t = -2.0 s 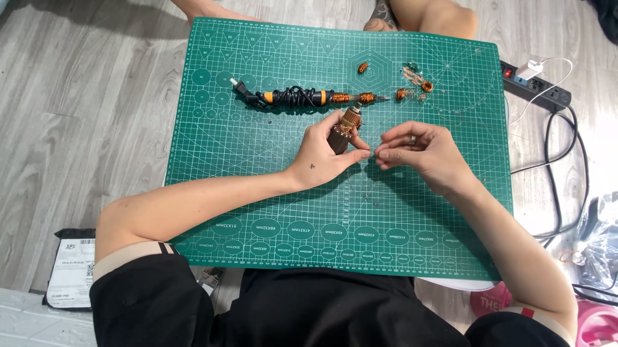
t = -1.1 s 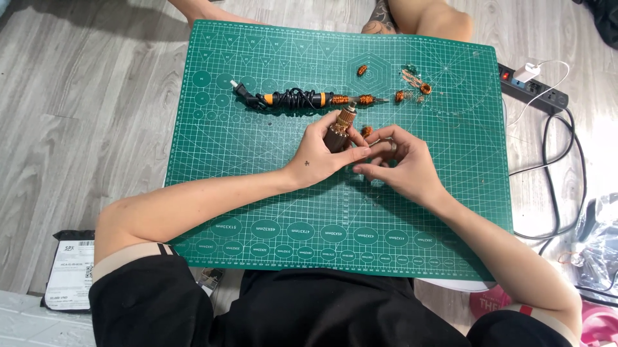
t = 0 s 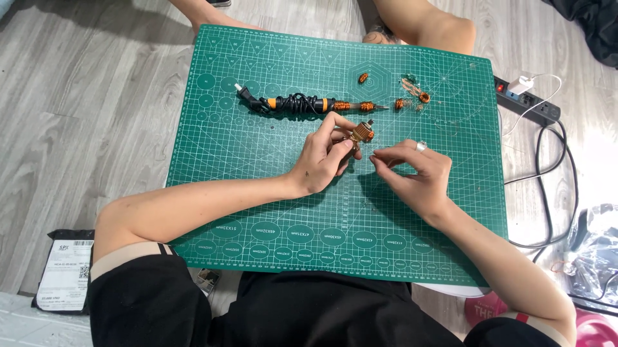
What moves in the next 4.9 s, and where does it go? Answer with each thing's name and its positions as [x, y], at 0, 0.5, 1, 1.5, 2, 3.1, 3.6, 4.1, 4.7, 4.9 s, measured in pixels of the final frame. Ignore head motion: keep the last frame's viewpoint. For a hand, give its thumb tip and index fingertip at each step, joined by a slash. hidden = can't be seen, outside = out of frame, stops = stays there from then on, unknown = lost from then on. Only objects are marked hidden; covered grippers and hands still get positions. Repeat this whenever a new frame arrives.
motor armature with copper commutator: [351, 139] [351, 138] [352, 139] [353, 148] [359, 162] [356, 157] [359, 169] [355, 160] [357, 178] [355, 175]
small copper wire coil: [370, 136] [370, 136] [370, 136] [370, 136] [370, 136] [393, 133] [395, 126] [415, 152] [411, 151] [409, 151]
left hand: [346, 141]/[356, 131] [352, 141]/[356, 129] [358, 142]/[356, 131] [353, 146]/[356, 139] [362, 165]/[370, 160] [364, 154]/[360, 151] [365, 172]/[365, 164] [364, 160]/[362, 154] [364, 186]/[372, 157] [370, 179]/[374, 168]
right hand: [374, 156]/[375, 152] [387, 150]/[381, 147] [378, 155]/[373, 148] [370, 161]/[365, 156] [384, 165]/[376, 164] [377, 163]/[371, 168] [383, 161]/[373, 153] [375, 164]/[375, 169] [384, 155]/[383, 158] [375, 165]/[378, 170]

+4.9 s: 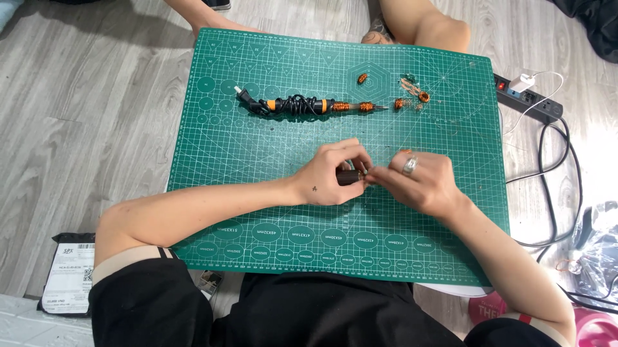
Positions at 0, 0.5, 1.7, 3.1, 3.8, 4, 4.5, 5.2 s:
left hand: [369, 181]/[373, 170] [365, 181]/[367, 172] [364, 174]/[363, 166] [364, 174]/[369, 163] [365, 194]/[377, 164] [367, 193]/[379, 161] [367, 189]/[371, 174] [368, 187]/[371, 175]
right hand: [373, 167]/[376, 172] [374, 170]/[373, 175] [376, 164]/[370, 163] [373, 172]/[371, 178] [378, 162]/[378, 165] [383, 159]/[383, 163] [389, 160]/[381, 163] [397, 153]/[375, 155]

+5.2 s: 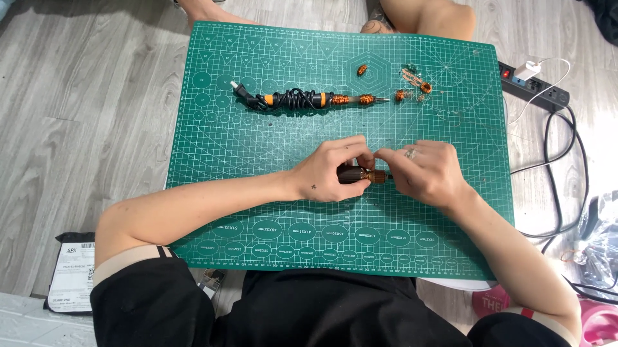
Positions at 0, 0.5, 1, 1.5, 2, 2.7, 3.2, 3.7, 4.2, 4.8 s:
motor armature with copper commutator: [359, 173] [355, 147] [357, 162] [355, 159] [355, 163] [354, 154] [347, 144] [357, 177] [352, 144] [356, 172]
left hand: [367, 181]/[370, 170] [362, 148]/[362, 142] [362, 166]/[365, 152] [365, 163]/[366, 155] [363, 169]/[366, 157] [369, 156]/[365, 149] [359, 146]/[356, 138] [366, 187]/[372, 157] [360, 146]/[360, 138] [365, 181]/[375, 147]
right hand: [396, 146]/[374, 149] [385, 153]/[367, 157] [386, 158]/[378, 158] [375, 157]/[373, 164] [385, 155]/[376, 160] [375, 162]/[380, 169] [375, 160]/[366, 162] [385, 148]/[382, 153] [383, 151]/[378, 161] [376, 149]/[378, 156]

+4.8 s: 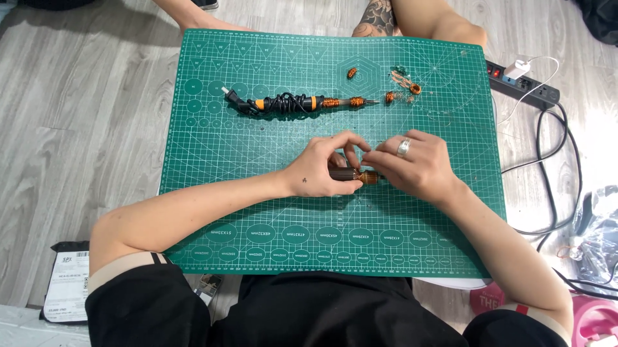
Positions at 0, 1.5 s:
left hand: [358, 183]/[367, 149] [360, 175]/[361, 165]
right hand: [367, 151]/[370, 158] [404, 122]/[399, 121]

